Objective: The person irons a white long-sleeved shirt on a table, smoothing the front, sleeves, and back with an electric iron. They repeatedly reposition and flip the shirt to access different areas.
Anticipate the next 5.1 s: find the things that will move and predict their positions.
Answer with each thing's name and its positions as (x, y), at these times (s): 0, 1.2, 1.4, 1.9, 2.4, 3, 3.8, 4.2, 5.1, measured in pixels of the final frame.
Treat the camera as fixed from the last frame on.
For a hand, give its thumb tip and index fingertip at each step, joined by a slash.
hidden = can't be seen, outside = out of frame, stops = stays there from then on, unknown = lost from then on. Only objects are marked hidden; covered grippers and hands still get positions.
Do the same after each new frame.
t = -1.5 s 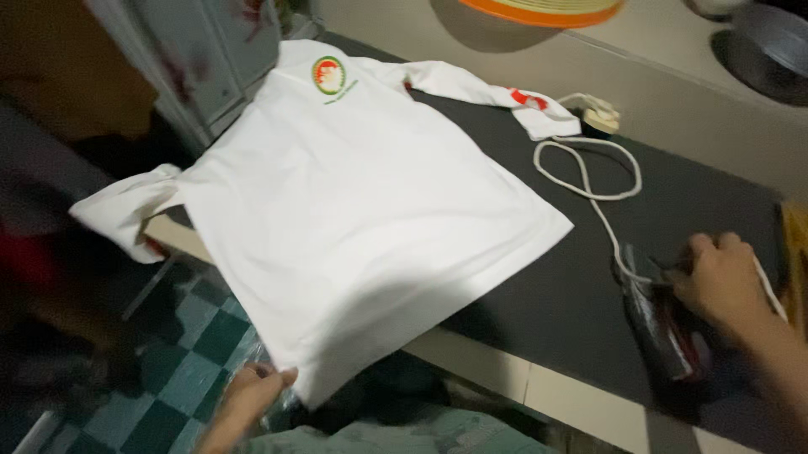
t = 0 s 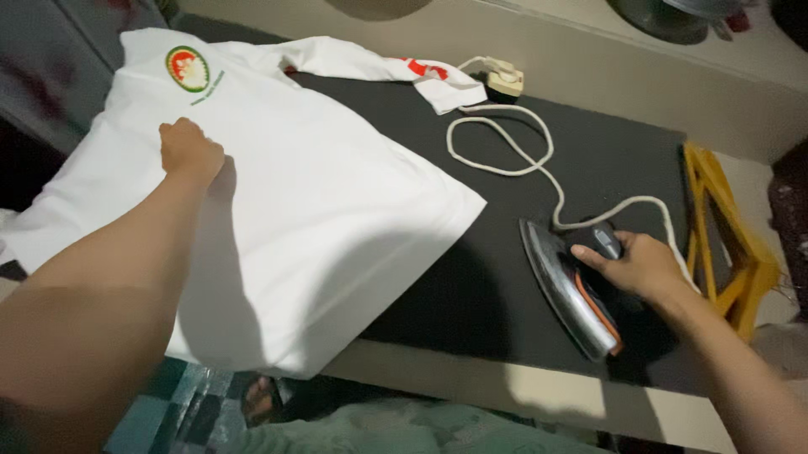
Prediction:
white long-sleeved shirt: (265, 202) (290, 235) (291, 235) (282, 223) (242, 230) (276, 226) (283, 226) (282, 229) (261, 217)
dark electric iron with white cord: (583, 288) (509, 282) (488, 271) (340, 255) (353, 268) (416, 229) (295, 208) (299, 163) (220, 106)
left hand: (214, 137)/(181, 119) (128, 128)/(130, 126) (113, 125)/(117, 124) (93, 103)/(87, 97) (222, 63)/(228, 59) (275, 16)/(267, 12) (139, 103)/(125, 109) (149, 111)/(144, 115) (111, 106)/(98, 105)
right hand: (575, 252)/(609, 251) (514, 244)/(574, 254) (486, 232)/(555, 231) (331, 241)/(375, 229) (347, 256)/(392, 260) (401, 204)/(452, 213) (292, 194)/(332, 186) (284, 144)/(324, 139) (204, 86)/(243, 80)

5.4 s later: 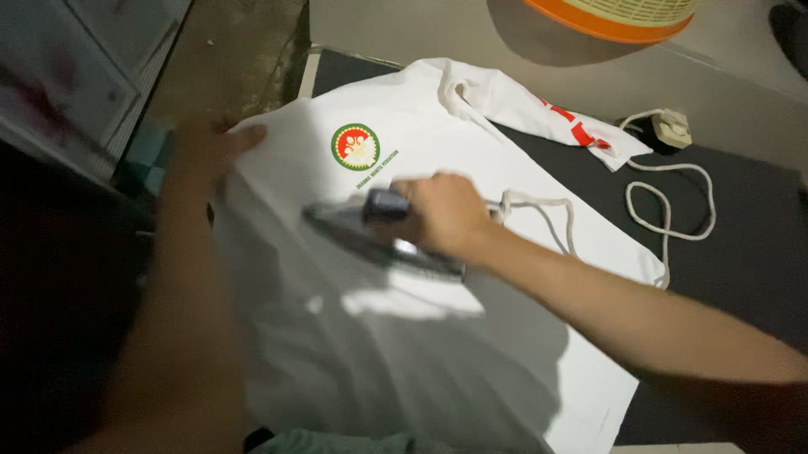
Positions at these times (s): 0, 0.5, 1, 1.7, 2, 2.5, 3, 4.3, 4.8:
white long-sleeved shirt: (417, 290) (423, 302) (425, 271) (416, 274) (416, 274) (416, 274) (442, 265) (480, 358) (468, 373)
dark electric iron with white cord: (391, 233) (403, 251) (516, 293) (650, 326) (703, 329) outside outside stops
left hand: (265, 134)/(250, 134) (262, 131)/(241, 127) (300, 148)/(272, 129) (469, 247)/(459, 202) (460, 245)/(445, 206) (451, 349)/(420, 328) (420, 411)/(360, 403) outside (558, 398)/(517, 332)
right hand: (380, 225)/(398, 199) (396, 238)/(422, 218) (490, 275)/(514, 256) (625, 294)/(655, 302) (632, 258)/(670, 270) (737, 300)/(781, 313) (631, 264)/(630, 243) (706, 349)/(701, 343) outside

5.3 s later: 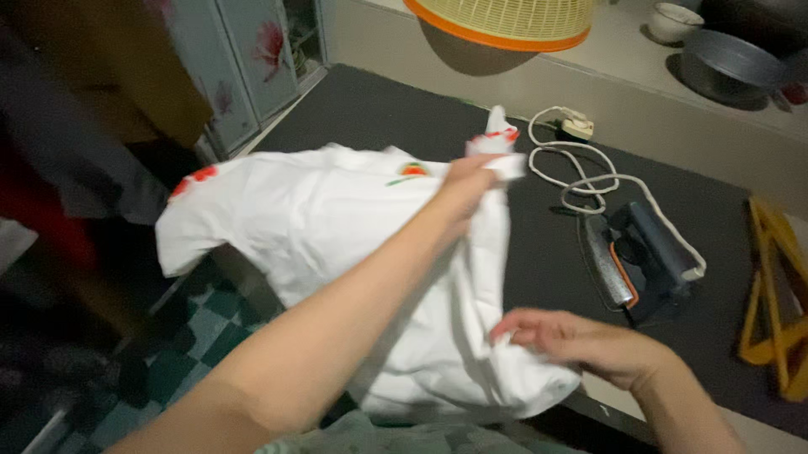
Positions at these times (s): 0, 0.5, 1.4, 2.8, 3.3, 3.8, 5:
white long-sleeved shirt: (385, 252) (404, 261) (400, 262) (448, 251) (427, 249) (419, 250) (448, 247)
dark electric iron with white cord: (634, 259) (634, 259) (634, 259) (662, 223) (408, 189) (388, 182) (415, 168)
left hand: (498, 185)/(515, 163) (489, 242)/(504, 230) (314, 171)/(317, 159) (331, 173)/(325, 173) (330, 156)/(332, 159) (326, 159)/(324, 163) (276, 188)/(273, 189)
right hand: (530, 341)/(495, 331) (554, 249)/(534, 257) (448, 253)/(455, 217) (644, 188)/(680, 204) (401, 170)/(423, 172) (383, 165)/(407, 167) (403, 146)/(431, 150)

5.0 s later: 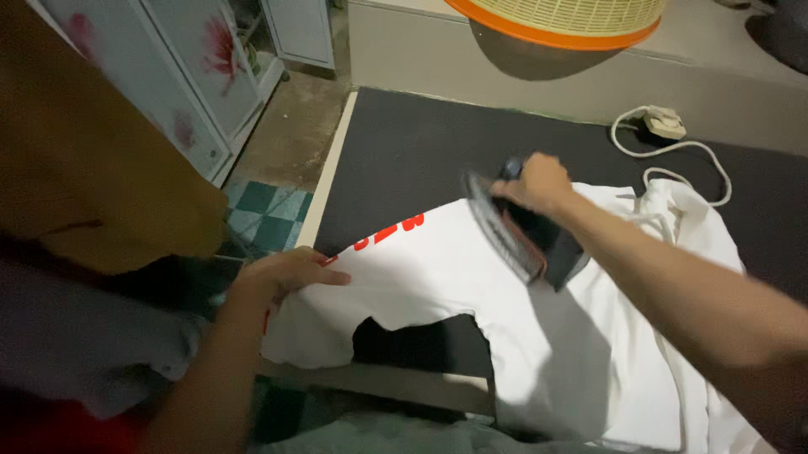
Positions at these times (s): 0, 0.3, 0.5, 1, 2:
white long-sleeved shirt: (568, 303) (550, 297) (560, 302) (544, 304) (534, 302)
dark electric iron with white cord: (524, 230) (500, 253) (556, 225) (608, 268) (777, 303)
left hand: (345, 282)/(325, 271) (342, 280)/(325, 273) (343, 277)/(326, 272) (394, 254)/(378, 245) (520, 257)/(513, 242)
right hand: (486, 195)/(517, 190) (479, 226)/(495, 224) (512, 187)/(544, 192) (598, 235)/(622, 227) (774, 273)/outside

